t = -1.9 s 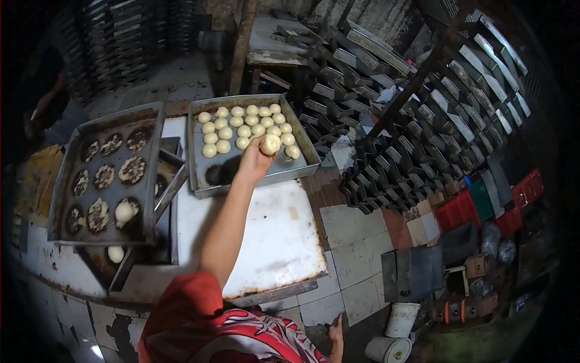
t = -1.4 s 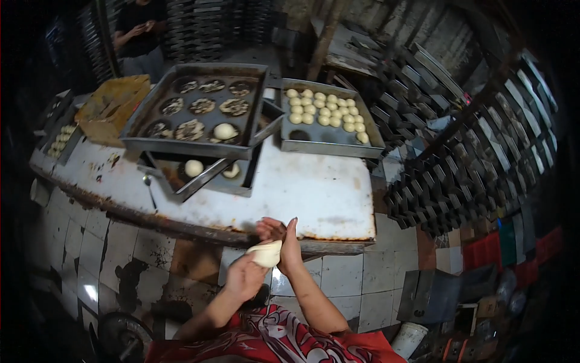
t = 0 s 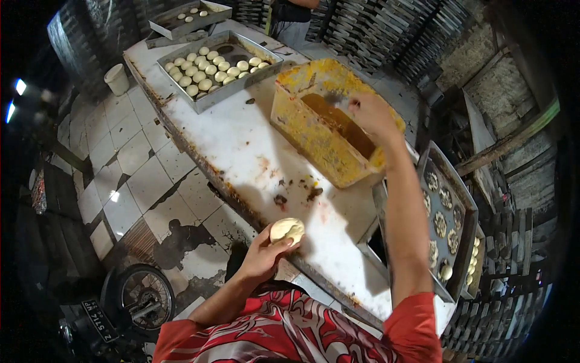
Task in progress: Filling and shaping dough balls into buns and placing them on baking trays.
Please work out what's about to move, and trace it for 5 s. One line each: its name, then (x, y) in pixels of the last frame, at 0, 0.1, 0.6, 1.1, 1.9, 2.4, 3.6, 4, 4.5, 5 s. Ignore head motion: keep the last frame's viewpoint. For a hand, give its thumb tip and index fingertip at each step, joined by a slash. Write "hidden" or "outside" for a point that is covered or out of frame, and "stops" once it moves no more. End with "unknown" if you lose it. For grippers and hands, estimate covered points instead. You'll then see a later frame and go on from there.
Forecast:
dough ball: (287, 231) (278, 222) (274, 163) (324, 158) (311, 296) (377, 322) hidden (461, 269) (438, 259) (438, 259)
dough ball: (469, 263) (469, 263) (469, 263) (469, 263) (469, 263) (469, 263) (469, 263) (469, 263) (469, 263) (453, 248)
metal spoon: (339, 101) (337, 122) (351, 137) (332, 190) (340, 237) stops
left hand: (291, 244)/(293, 223) (282, 231)/(284, 215) (262, 163)/(278, 164) (299, 156)/(319, 154) (303, 295)/(314, 290) (381, 318)/(382, 314) (382, 343)/(391, 332) (382, 344)/(394, 330) (397, 342)/(404, 334) (414, 334)/(413, 324)
right hand: (359, 106)/(357, 103) (346, 122)/(344, 121) (365, 145)/(365, 150) (331, 207)/(333, 203) (315, 309)/(317, 300) (370, 338)/(378, 333) (421, 322)/(424, 320) (456, 281)/(461, 268) (486, 253)/(487, 250) (454, 244)/(455, 244)

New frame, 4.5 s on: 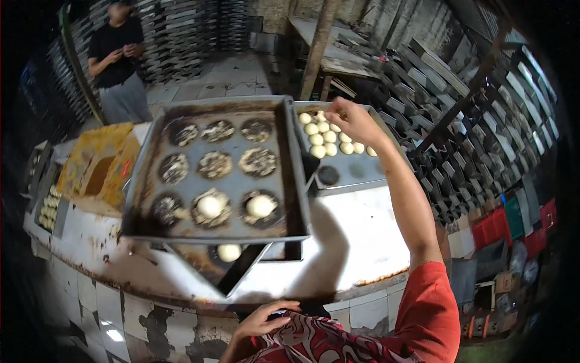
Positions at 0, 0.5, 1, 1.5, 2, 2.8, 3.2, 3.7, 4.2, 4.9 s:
dough ball: (331, 149) (327, 150) (231, 362) (189, 353) (123, 274) (70, 243) (77, 225) (119, 299) (161, 336) (344, 251)
metal spoon: (141, 255) (141, 255) (141, 255) (136, 252) (94, 231) (90, 178) (103, 229) (135, 249) stops
left hand: (289, 320)/(297, 303) (317, 295)/(312, 280) (227, 358)/(225, 351) (185, 356)/(182, 347) (126, 289)/(120, 271) (69, 255)/(79, 238) (66, 238)/(73, 223) (110, 302)/(111, 285) (158, 337)/(161, 325) (336, 267)/(335, 241)
right hand: (329, 122)/(331, 118) (323, 146)/(329, 144) outside (146, 263)/(146, 256) (104, 241)/(101, 236) (88, 180)/(91, 180) (105, 237)/(103, 234) (115, 286)/(116, 288) (165, 338)/(154, 328) (357, 252)/(356, 246)

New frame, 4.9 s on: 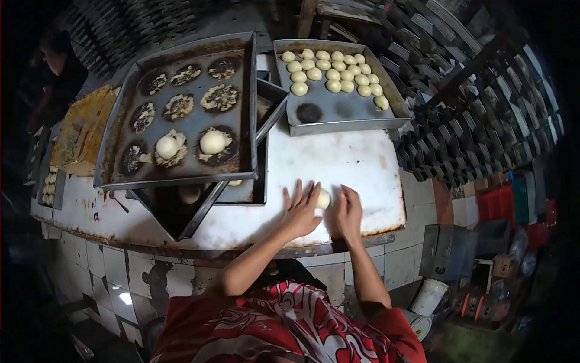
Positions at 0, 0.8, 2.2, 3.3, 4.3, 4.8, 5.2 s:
dough ball: (322, 199) hidden (131, 157) stops
dough ball: (333, 86) (333, 86) (334, 97) (130, 269) (85, 214) (76, 199) (92, 248)
metal spoon: (119, 201) (119, 201) (119, 201) (122, 194) (87, 153) (82, 195) (119, 217)
left hand: (314, 216)/(312, 186) (201, 268)/(208, 253) (239, 260)/(241, 246) (127, 271)/(126, 262) (81, 219)/(90, 211) (68, 203)/(76, 193) (87, 257)/(93, 239)
right hand: (336, 201)/(337, 194) (325, 211)/(328, 209) (334, 101)/(336, 88) (126, 196)/(129, 190) (87, 152)/(92, 150) (89, 197)/(84, 193) (127, 223)/(126, 222)

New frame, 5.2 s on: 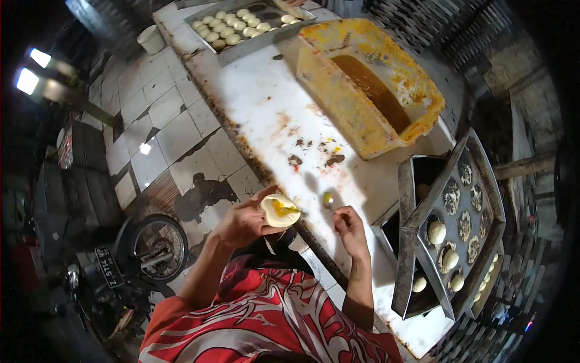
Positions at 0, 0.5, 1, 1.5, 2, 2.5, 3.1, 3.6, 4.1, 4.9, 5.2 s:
dough ball: (280, 211) (291, 294) (341, 342) outside hidden hidden (431, 351) (465, 225) (468, 229) stops
dough ball: (473, 256) (473, 256) (473, 256) (473, 256) (473, 256) (478, 247) (443, 320) (386, 338) (373, 314) (322, 188) (304, 174)
metal spoon: (332, 205) (348, 223) (348, 223) (348, 223) (348, 223) (348, 223) (348, 223) (348, 223) (348, 223) (380, 96) (371, 124)
left hand: (266, 217)/(283, 195) (285, 296)/(307, 282) (342, 342)/(355, 334) outside (429, 328)/(444, 316) (478, 258)/(477, 249) (444, 321)/(449, 314) (385, 339)/(397, 331) (362, 330)/(377, 307) (324, 190)/(330, 182) (303, 166)/(311, 168)
right hand: (335, 221)/(333, 217) (302, 285)/(304, 279) (342, 352)/(348, 351) outside (418, 325)/(421, 322) (408, 331)/(410, 328) (431, 354)/(428, 349) (463, 229)/(465, 214) (395, 274)/(389, 268) (390, 101)/(389, 101) (366, 113)/(364, 113)

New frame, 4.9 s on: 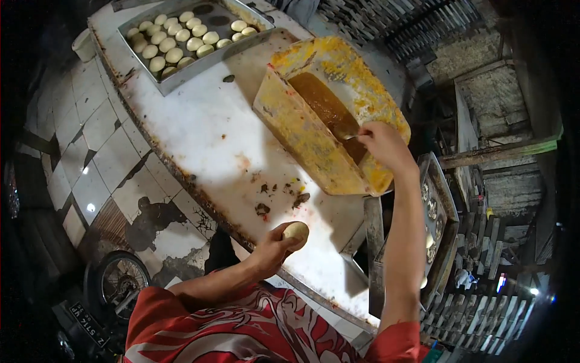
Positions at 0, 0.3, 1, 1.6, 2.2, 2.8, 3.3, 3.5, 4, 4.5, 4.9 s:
dough ball: (295, 235) (275, 222) (306, 234) (294, 329) (329, 353) (369, 355) (396, 340) (398, 326) (401, 333) (401, 328) (391, 332)
metal spoon: (352, 136) (342, 169) (317, 242) (321, 256) stops
left hand: (300, 241)/(302, 227) (275, 220)/(280, 214) (285, 221)/(304, 218) (287, 336)/(299, 310) (323, 355)/(334, 350) (377, 343)/(376, 346) (400, 343)/(399, 339) (403, 320)/(401, 325) (404, 332)/(402, 329) (403, 330)/(409, 321) (395, 329)/(396, 322)
right hand: (363, 143)/(360, 141) (331, 147)/(328, 145) (317, 246)/(320, 243) (302, 320)/(293, 313) (327, 361)/(335, 358) outside (397, 343)/(401, 338) (394, 334)/(404, 330) (401, 339)/(406, 335) (399, 332)/(407, 324) (396, 330)/(398, 326)

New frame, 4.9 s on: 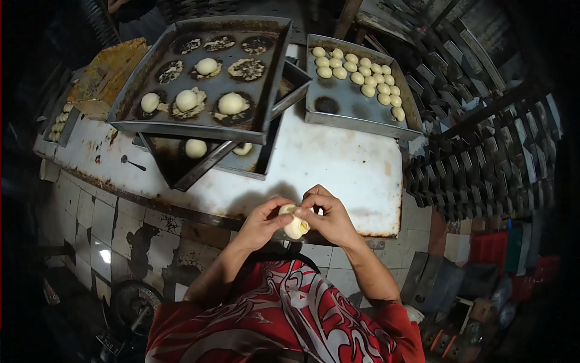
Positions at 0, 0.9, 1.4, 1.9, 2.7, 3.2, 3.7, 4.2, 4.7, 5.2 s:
dough ball: (295, 222) (316, 232) (301, 209) (246, 270) (276, 228) (275, 226) (224, 244) (262, 246) (328, 185) hidden
left hand: (291, 213)/(295, 201) (314, 216)/(326, 217) (288, 204)/(296, 197) (250, 271)/(260, 258) (268, 223)/(269, 216) (266, 218)/(273, 211) (230, 237)/(236, 228) (261, 239)/(278, 223) (329, 192)/(332, 173) (271, 214)/(266, 197)
right hand: (298, 215)/(302, 206) (327, 225)/(331, 217) (305, 233)/(320, 214) (254, 278)/(253, 262) (280, 243)/(285, 231) (301, 236)/(309, 221) (240, 272)/(239, 265) (270, 250)/(276, 241) (348, 183)/(344, 182) (327, 176)/(329, 175)

